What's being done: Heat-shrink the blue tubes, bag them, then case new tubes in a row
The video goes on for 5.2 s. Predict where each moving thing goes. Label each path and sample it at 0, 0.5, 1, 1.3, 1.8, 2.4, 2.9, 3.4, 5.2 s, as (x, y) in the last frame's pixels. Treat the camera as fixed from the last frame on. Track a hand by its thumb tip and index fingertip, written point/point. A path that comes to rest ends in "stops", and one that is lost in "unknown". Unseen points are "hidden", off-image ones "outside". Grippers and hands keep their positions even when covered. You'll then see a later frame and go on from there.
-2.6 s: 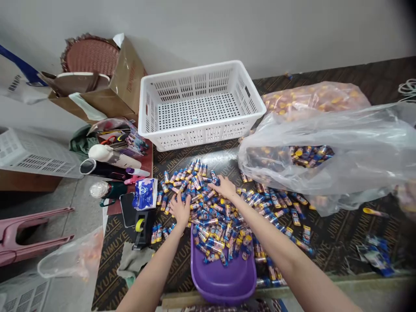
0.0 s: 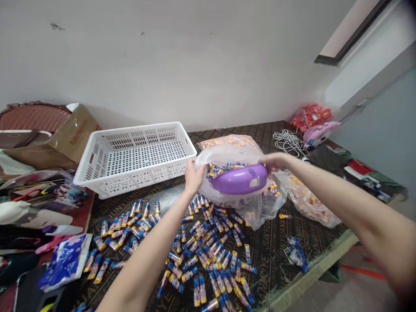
purple plastic dustpan: hidden hidden (300, 281) (271, 285) (231, 299) (204, 304) (204, 304) (204, 304) hidden
left hand: (203, 166)/(198, 164) (189, 161)/(188, 156) outside/(217, 289) outside/(207, 287) (197, 281)/(194, 263) (174, 258)/(172, 250) (159, 231)/(156, 229) (188, 252)/(187, 247) (194, 160)/(195, 159)

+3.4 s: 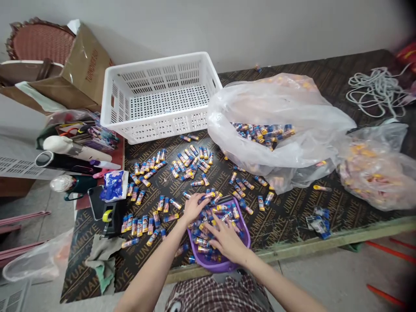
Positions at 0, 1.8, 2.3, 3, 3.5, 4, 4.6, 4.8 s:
purple plastic dustpan: (219, 236) hidden (360, 248) (264, 228) (208, 233) (201, 241) stops
large translucent bag of blue tubes: (274, 134) (270, 130) (256, 134) (259, 147) stops
left hand: (207, 200)/(207, 196) (230, 95)/(230, 95) (229, 113)/(219, 98) (192, 257)/(182, 235) (199, 219)/(198, 208) (138, 219)/(124, 220) (180, 193)/(178, 186) (185, 200)/(187, 193)

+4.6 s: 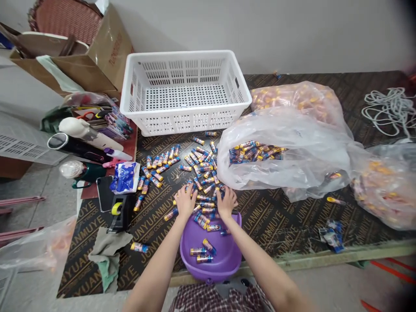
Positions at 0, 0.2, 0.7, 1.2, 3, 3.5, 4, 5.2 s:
purple plastic dustpan: (211, 247) (211, 247) (211, 247) (211, 247) (289, 177) (278, 210) (268, 241) (204, 239)
large translucent bag of blue tubes: (281, 154) (281, 154) (281, 154) (281, 154) (276, 152) (278, 140) (264, 151) (270, 154)
left hand: (195, 192)/(192, 184) (201, 200)/(201, 193) (193, 199)/(195, 194) (178, 161)/(171, 155) (245, 136)/(242, 145) (246, 103)/(246, 101) (227, 105)/(236, 100) (183, 214)/(179, 214)
right hand: (221, 191)/(226, 187) (215, 203)/(218, 195) (211, 193)/(207, 183) unknown

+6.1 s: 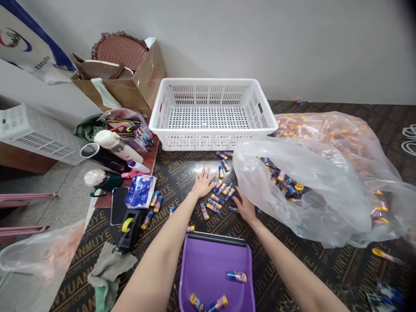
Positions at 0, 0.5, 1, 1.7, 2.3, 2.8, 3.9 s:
bunch of blue tubes with yellow caps: (219, 195) (219, 246) (211, 283) stops
left hand: (217, 183)/(217, 173) (215, 232)/(216, 222) (179, 213)/(172, 200) (194, 228)/(197, 213) (188, 213)/(187, 208) (215, 278)/(210, 262) (156, 231)/(152, 231)
right hand: (235, 197)/(236, 187) (222, 243)/(224, 226) (218, 197)/(217, 186) (206, 191)/(206, 178) (222, 293)/(216, 262) (183, 212)/(181, 197) (146, 203)/(151, 192)

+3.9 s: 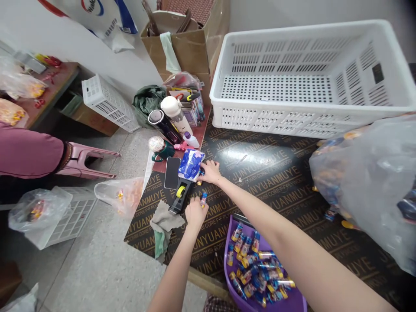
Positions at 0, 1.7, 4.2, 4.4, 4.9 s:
purple plastic dustpan: (261, 269) (340, 300) (280, 273) stops
large translucent bag of blue tubes: (370, 191) (370, 191) (395, 195) (401, 201) outside
bunch of blue tubes with yellow caps: (255, 267) outside hidden hidden hidden
left hand: (204, 204)/(200, 203) outside/(322, 293) unknown
right hand: (196, 177)/(200, 167) outside outside outside unknown

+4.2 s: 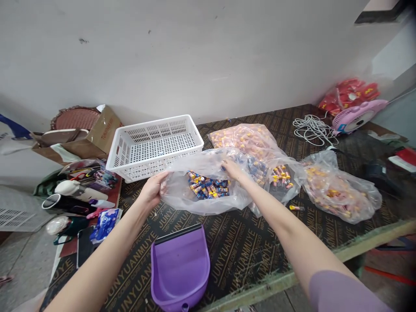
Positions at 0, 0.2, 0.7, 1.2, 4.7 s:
large translucent bag of blue tubes: (209, 182) (209, 183) (220, 151) (226, 147) (206, 192)
handful of blue tubes: hidden hidden (217, 206) (217, 206) (245, 253)
right hand: (224, 167)/(220, 165) (219, 188)/(215, 177) (264, 138)/(263, 139) unknown

